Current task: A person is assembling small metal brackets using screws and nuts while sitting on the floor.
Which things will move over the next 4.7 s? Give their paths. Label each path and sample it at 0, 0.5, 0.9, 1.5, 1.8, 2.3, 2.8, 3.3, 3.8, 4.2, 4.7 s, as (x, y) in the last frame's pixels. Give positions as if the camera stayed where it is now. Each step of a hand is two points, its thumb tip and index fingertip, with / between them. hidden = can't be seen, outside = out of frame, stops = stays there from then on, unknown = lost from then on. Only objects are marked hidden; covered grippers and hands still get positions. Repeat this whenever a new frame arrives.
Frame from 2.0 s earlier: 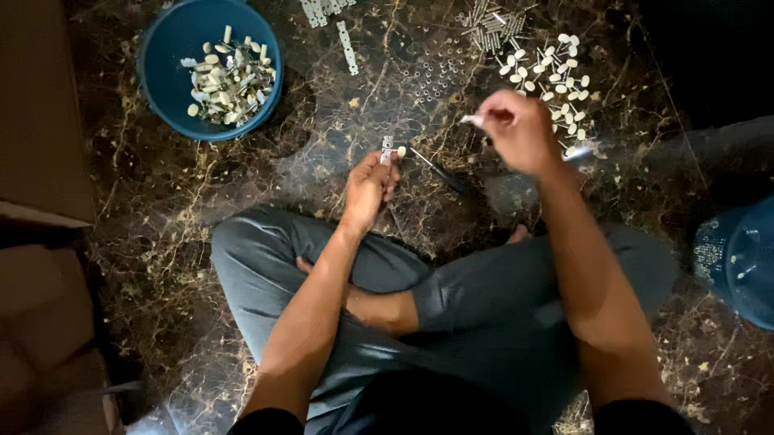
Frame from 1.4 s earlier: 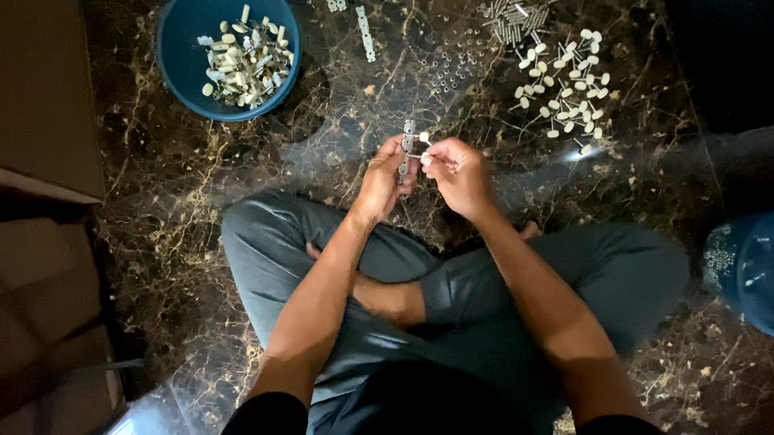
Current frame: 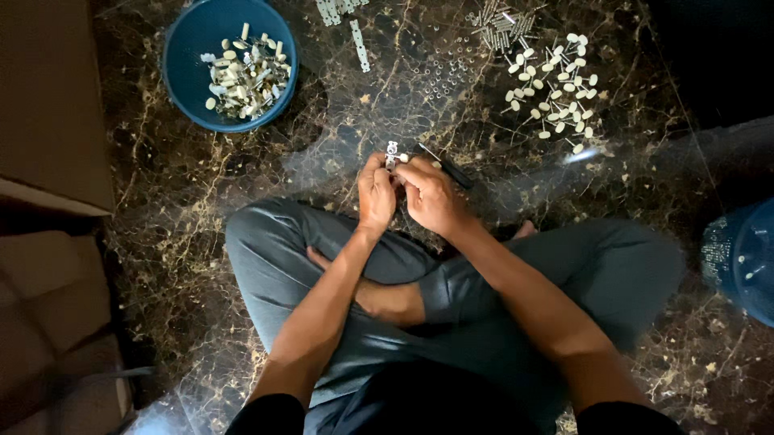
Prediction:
metal bracket plate with knob: (391, 158) (398, 151) (404, 152) (399, 156) (402, 160) (393, 150) (392, 151) (398, 143) (391, 136) (395, 138) (400, 141)
white-headed screw peg: hidden (408, 166) (413, 164) (409, 166) (407, 167) (403, 169) (402, 167) (407, 162) (404, 149) (407, 154) (413, 142)
left hand: (383, 171)/(398, 163) (393, 174)/(406, 152) (398, 176)/(408, 147) (395, 168)/(398, 174) (394, 175)/(398, 180) (390, 166)/(395, 172) (389, 164)/(396, 173) (395, 155)/(403, 167) (387, 148)/(401, 148) (390, 150)/(405, 153) (401, 152)/(406, 137)
right hand: (407, 174)/(391, 174) (410, 165)/(405, 156) (420, 165)/(414, 159) (406, 172)/(399, 171) (412, 171)/(407, 188) (404, 171)/(402, 171) (405, 173)/(407, 171) (435, 140)/(435, 144) (493, 45)/(493, 45) (485, 54)/(488, 54) (489, 70)/(493, 60)

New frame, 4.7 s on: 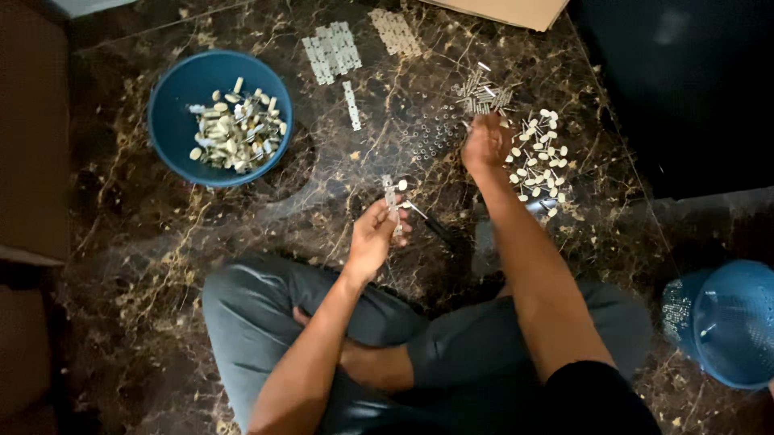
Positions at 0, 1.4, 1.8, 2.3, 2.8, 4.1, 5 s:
metal bracket plate with knob: (392, 203) (411, 220) (410, 221) (413, 218) (408, 221) (393, 214) (393, 212)
white-headed screw peg: (405, 205) (419, 231) (419, 232) (421, 230) (418, 231) (404, 219) (405, 218)
left hand: (393, 215)/(397, 199) (408, 233)/(408, 212) (409, 234)/(409, 212) (412, 233)/(412, 216) (406, 234)/(410, 217) (390, 226)/(391, 212) (392, 223)/(394, 211)
right hand: (473, 136)/(477, 129) (412, 226)/(405, 216) (412, 228)/(407, 218) (414, 225)/(410, 219) (413, 224)/(410, 220) (422, 159)/(420, 155) (415, 174)/(412, 172)

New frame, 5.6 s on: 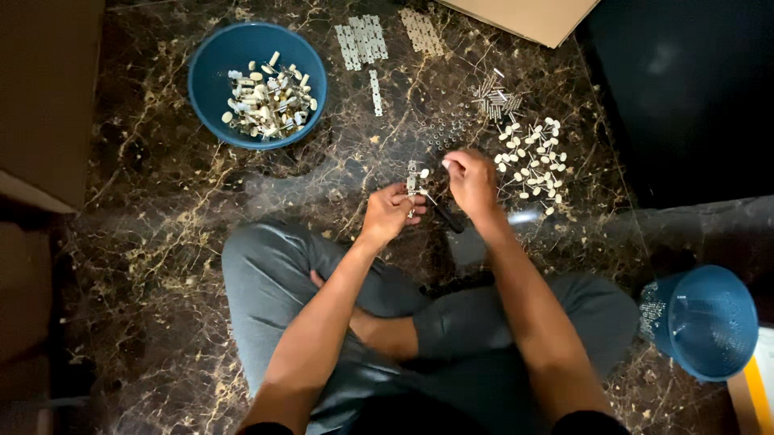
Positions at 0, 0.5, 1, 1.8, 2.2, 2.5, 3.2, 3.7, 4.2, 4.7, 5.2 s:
black-handled screwdriver: (444, 214) hidden hidden hidden hidden hidden (448, 197) (446, 190) (443, 191) (442, 195) (442, 198)
small metal nut: (445, 163) (412, 191) (415, 192) (411, 192) (414, 187) (414, 185) hidden hidden hidden hidden hidden
right hand: (444, 162)/(442, 160) (413, 191)/(410, 186) (418, 191)/(412, 188) (415, 192)/(408, 188) (418, 189)/(411, 186) (426, 185)/(415, 180) (450, 207)/(445, 193) (461, 199)/(439, 188) (457, 199)/(436, 188) (444, 208)/(432, 197) (438, 208)/(432, 201)

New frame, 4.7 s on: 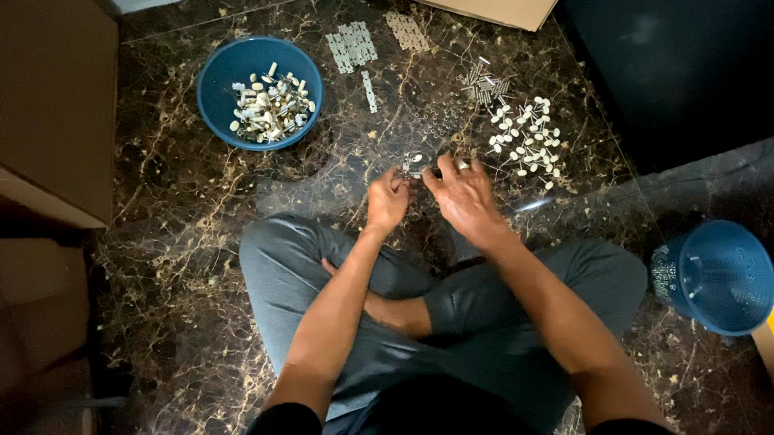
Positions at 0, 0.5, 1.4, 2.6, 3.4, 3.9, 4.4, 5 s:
right hand: (440, 186)/(428, 177) (434, 187)/(428, 181) (436, 186)/(438, 183) (439, 190)/(442, 180) (437, 181)/(444, 186) (435, 193)/(439, 177) (439, 180)/(444, 175) (437, 189)/(438, 177)

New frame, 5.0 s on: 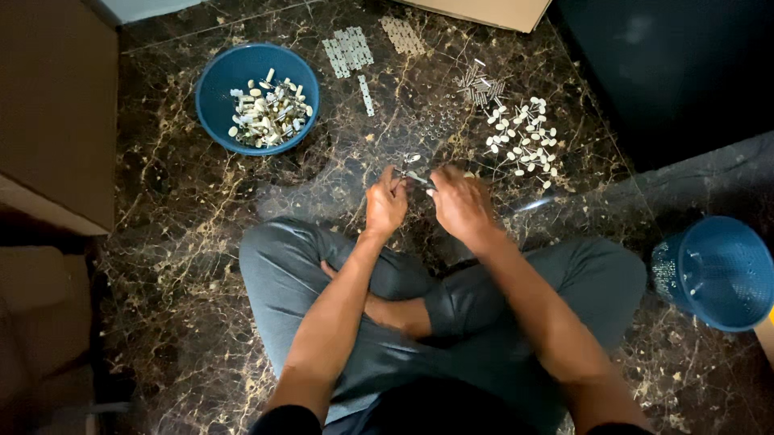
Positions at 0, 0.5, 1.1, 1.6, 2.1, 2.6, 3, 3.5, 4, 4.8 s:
metal bracket plate with knob: (402, 172) (404, 174) (401, 174) (391, 168) (395, 170) (398, 174) (401, 175) (406, 170) (407, 172) (412, 185)
white-headed screw peg: (411, 174) (414, 177) (410, 178) (402, 169) (405, 172) (409, 175) (412, 176) (418, 171) (418, 172) (421, 187)
black-handled screwdriver: (433, 187) (431, 196) (430, 200) (438, 213) (436, 219) (436, 219) (436, 219) (436, 219) (436, 219) hidden
white-headed screw peg: hidden hidden hidden hidden hidden hidden hidden (489, 127) (476, 99) (425, 208)
left hand: (401, 188)/(396, 170) (403, 187)/(396, 168) (399, 183)/(392, 166) (394, 181)/(390, 167) (399, 180)/(395, 165) (401, 184)/(401, 169) (405, 186)/(404, 169) (407, 187)/(408, 164) (410, 182)/(411, 167) (410, 195)/(411, 178)
right hand: (434, 192)/(434, 180) (424, 198)/(430, 195) (433, 204)/(421, 189) (438, 219)/(432, 209) (454, 202)/(457, 198) (502, 126)/(498, 118) (490, 120)/(490, 117) (489, 127)/(489, 125) (475, 100)/(468, 99) (426, 204)/(417, 201)

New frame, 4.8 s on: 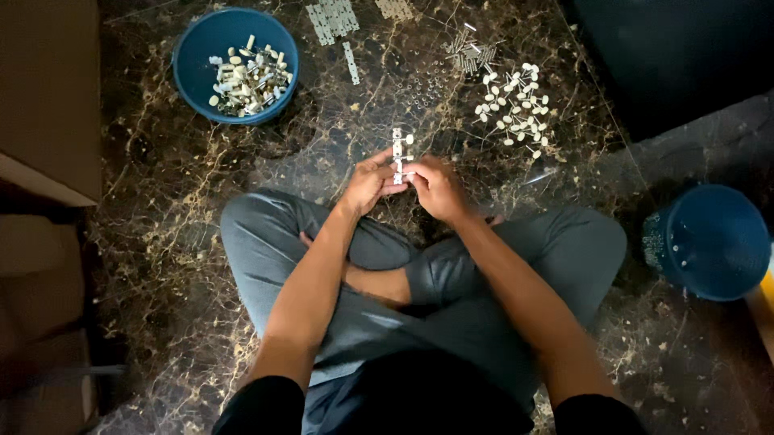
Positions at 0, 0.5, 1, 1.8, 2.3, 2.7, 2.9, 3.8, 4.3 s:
metal bracket plate with knob: (398, 156) (397, 159) (392, 166) (393, 173) (388, 166) (392, 176) (393, 176) (386, 167) (393, 162)
white-headed screw peg: (408, 158) (407, 160) (402, 163) (399, 165) (398, 166) (400, 177) (401, 177) (397, 167) (403, 165)
white-headed screw peg: (409, 178) (408, 181) (403, 185) hidden hidden hidden hidden (394, 189) (405, 186)
left hand: (396, 166)/(398, 149) (396, 168)/(397, 153) (395, 176)/(394, 158) (388, 179)/(392, 166) (389, 173)/(390, 157) (388, 185)/(394, 169) (391, 184)/(395, 170) (391, 177)/(391, 158) (393, 172)/(393, 152)
right hand: (410, 174)/(401, 171) (408, 176)/(397, 172) (398, 190)/(396, 182) (397, 194)/(387, 185) (401, 186)/(386, 183) (401, 195)/(382, 189) (401, 195)/(385, 191) (403, 187)/(387, 183) (408, 184)/(398, 183)

